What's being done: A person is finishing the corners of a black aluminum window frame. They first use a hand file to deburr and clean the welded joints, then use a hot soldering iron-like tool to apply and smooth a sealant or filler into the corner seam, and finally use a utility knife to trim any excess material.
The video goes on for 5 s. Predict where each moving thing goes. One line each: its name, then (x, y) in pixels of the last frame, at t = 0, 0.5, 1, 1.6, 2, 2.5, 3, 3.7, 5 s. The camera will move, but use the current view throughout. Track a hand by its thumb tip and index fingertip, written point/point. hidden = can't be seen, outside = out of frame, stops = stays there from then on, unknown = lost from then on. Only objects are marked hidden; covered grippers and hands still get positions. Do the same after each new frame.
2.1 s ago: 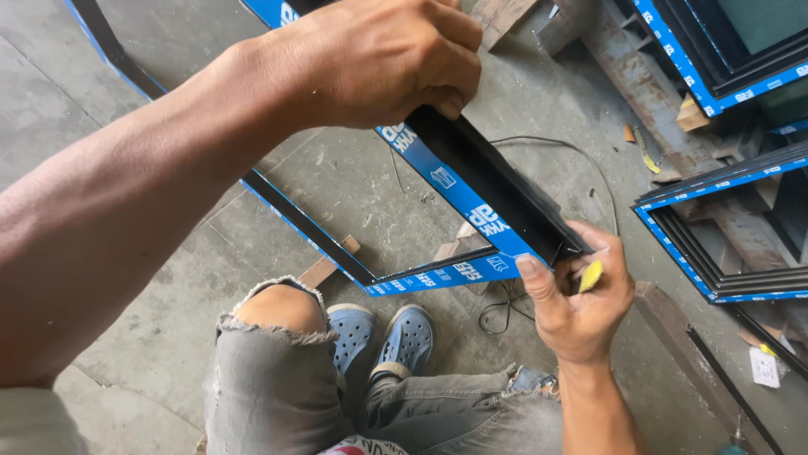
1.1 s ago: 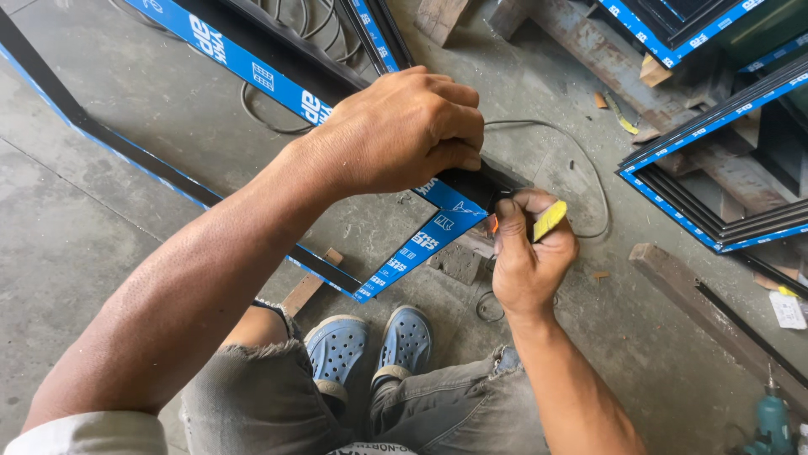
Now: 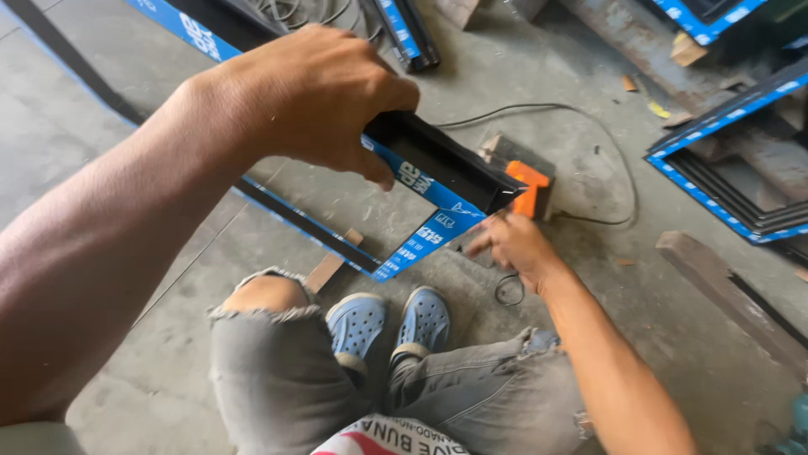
black aluminum window frame with blue tape: (410, 164) (384, 179) (226, 266) (218, 263) (215, 269) (217, 270) (219, 271) (200, 271) (190, 270)
yellow-handled knife: hidden (475, 148) (407, 183) (392, 258) (395, 264) stops
left hand: (383, 192)/(377, 125) (352, 193)/(318, 172) (323, 252)/(324, 250) (306, 273)/(295, 259) (260, 285)/(263, 289) (259, 282)/(263, 287) (215, 280)/(221, 284) (158, 277)/(166, 281) (214, 277)/(225, 286)
right hand: (489, 229)/(473, 243) (446, 147)/(457, 182) (371, 194)/(394, 180) (387, 252)/(396, 248) (347, 265)/(356, 266) (350, 268)/(359, 269) (351, 271)/(359, 272) (349, 275)/(358, 276) (348, 275)/(354, 278)

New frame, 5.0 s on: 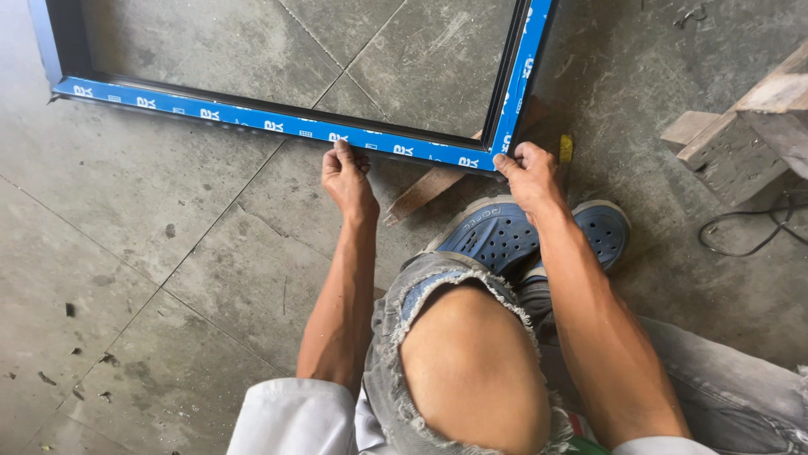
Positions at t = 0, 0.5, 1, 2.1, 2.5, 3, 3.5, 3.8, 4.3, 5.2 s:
black aluminum window frame with blue tape: (313, 128) (315, 126) (325, 129) (345, 122) (348, 118) (358, 119) (367, 112) (377, 102) stops
orange soldering gun: hidden hidden hidden outside outside (619, 266) (625, 215) (617, 212) (618, 203) (615, 196)
left hand: (340, 144)/(353, 156) (370, 150)/(384, 165) (498, 184)/(494, 190) (522, 178)/(521, 188) (521, 175)/(520, 182) (531, 165)/(523, 170) (528, 158)/(521, 166) (537, 145)/(529, 154) (533, 151)/(528, 162) (536, 151)/(532, 167)
right hand: (502, 164)/(509, 169) (535, 166)/(525, 168) (512, 175)/(508, 178) outside outside (591, 270)/(633, 273) (586, 233)/(618, 225) (585, 236)/(611, 228) (584, 231)/(615, 218) (583, 224)/(614, 211)

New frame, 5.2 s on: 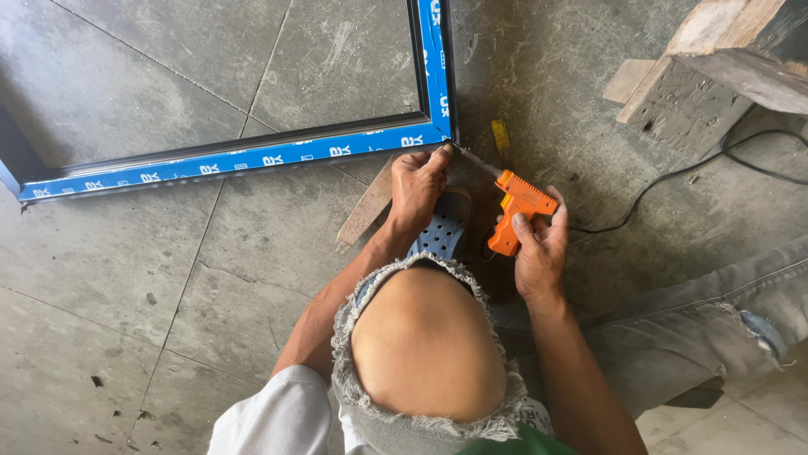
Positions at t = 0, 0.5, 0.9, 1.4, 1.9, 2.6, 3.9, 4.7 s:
left hand: (451, 156)/(452, 173) (450, 155)/(451, 176) (450, 155)/(451, 178) (450, 156)/(449, 180) (451, 156)/(450, 174) (452, 155)/(450, 179) (453, 155)/(450, 178) (482, 134)/(475, 132)

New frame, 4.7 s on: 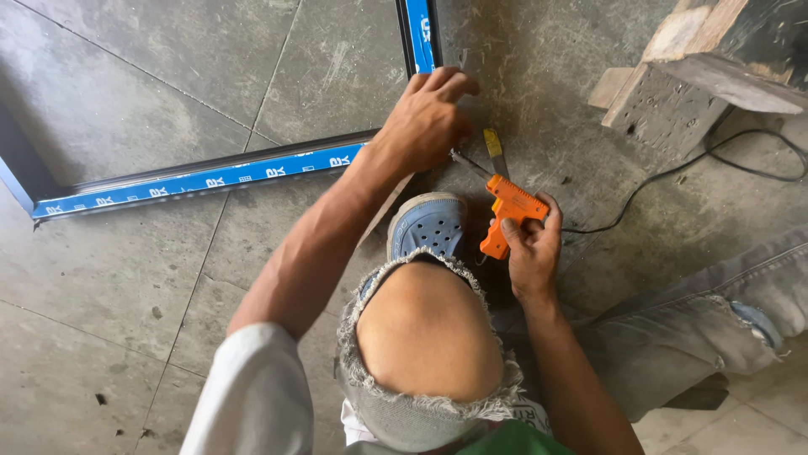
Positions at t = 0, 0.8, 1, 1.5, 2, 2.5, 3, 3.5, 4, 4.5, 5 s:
left hand: (472, 141)/(466, 139) (472, 141)/(467, 145) (459, 131)/(458, 135) (447, 162)/(446, 168) stops

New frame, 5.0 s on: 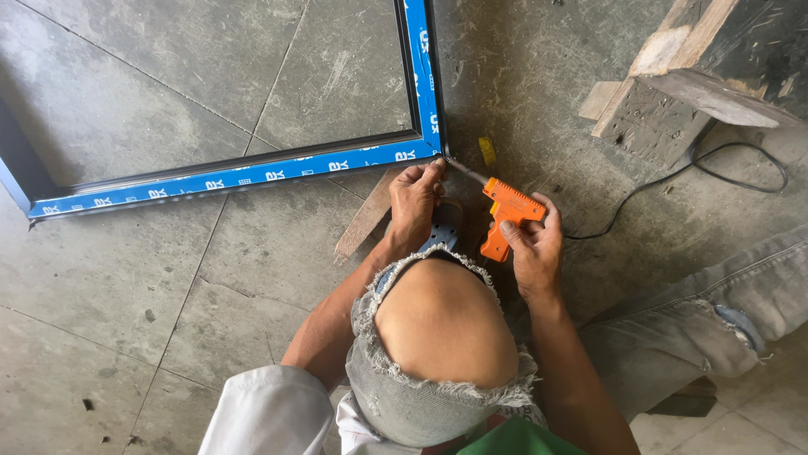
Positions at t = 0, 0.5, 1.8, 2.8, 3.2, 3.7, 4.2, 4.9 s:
orange soldering gun: (510, 209) (509, 209) (512, 205) (512, 205) (512, 205) (512, 206) (572, 177) (572, 177)
right hand: (504, 228)/(536, 202) (505, 229)/(536, 203) (510, 224)/(542, 197) (511, 224)/(543, 196) (511, 224)/(543, 196) (511, 227)/(547, 198) (513, 171)/(531, 158) (449, 156)/(448, 160)

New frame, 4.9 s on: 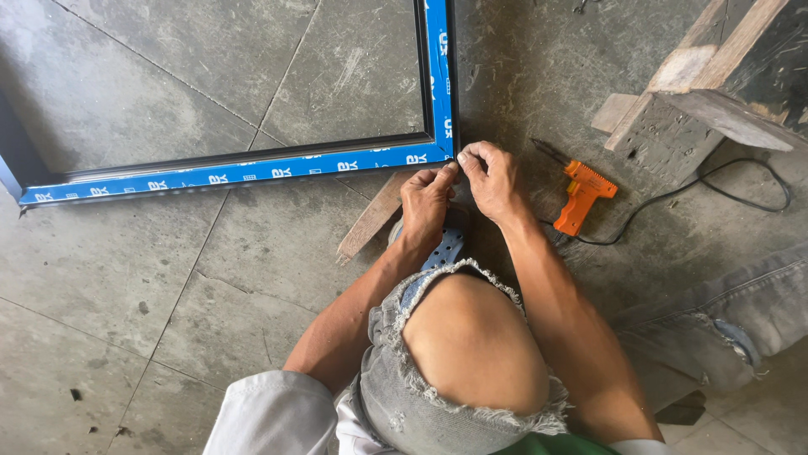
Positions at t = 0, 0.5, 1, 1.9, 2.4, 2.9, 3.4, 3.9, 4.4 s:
black aluminum window frame with blue tape: (268, 169) (267, 169) (266, 168) (266, 169) (264, 169) (264, 165) (295, 163) (300, 164) (301, 164)
orange soldering gun: (585, 188) (585, 188) (585, 188) (585, 188) (585, 188) (585, 188) (591, 195) (531, 218) (530, 219)
right hand: (463, 161)/(461, 165) (465, 161)/(467, 164) (465, 162)/(466, 166) (477, 172)/(472, 171) (460, 163)/(458, 161) (543, 228)/(584, 225) (554, 214)/(578, 213) (513, 238)/(520, 234) (510, 238)/(515, 236)

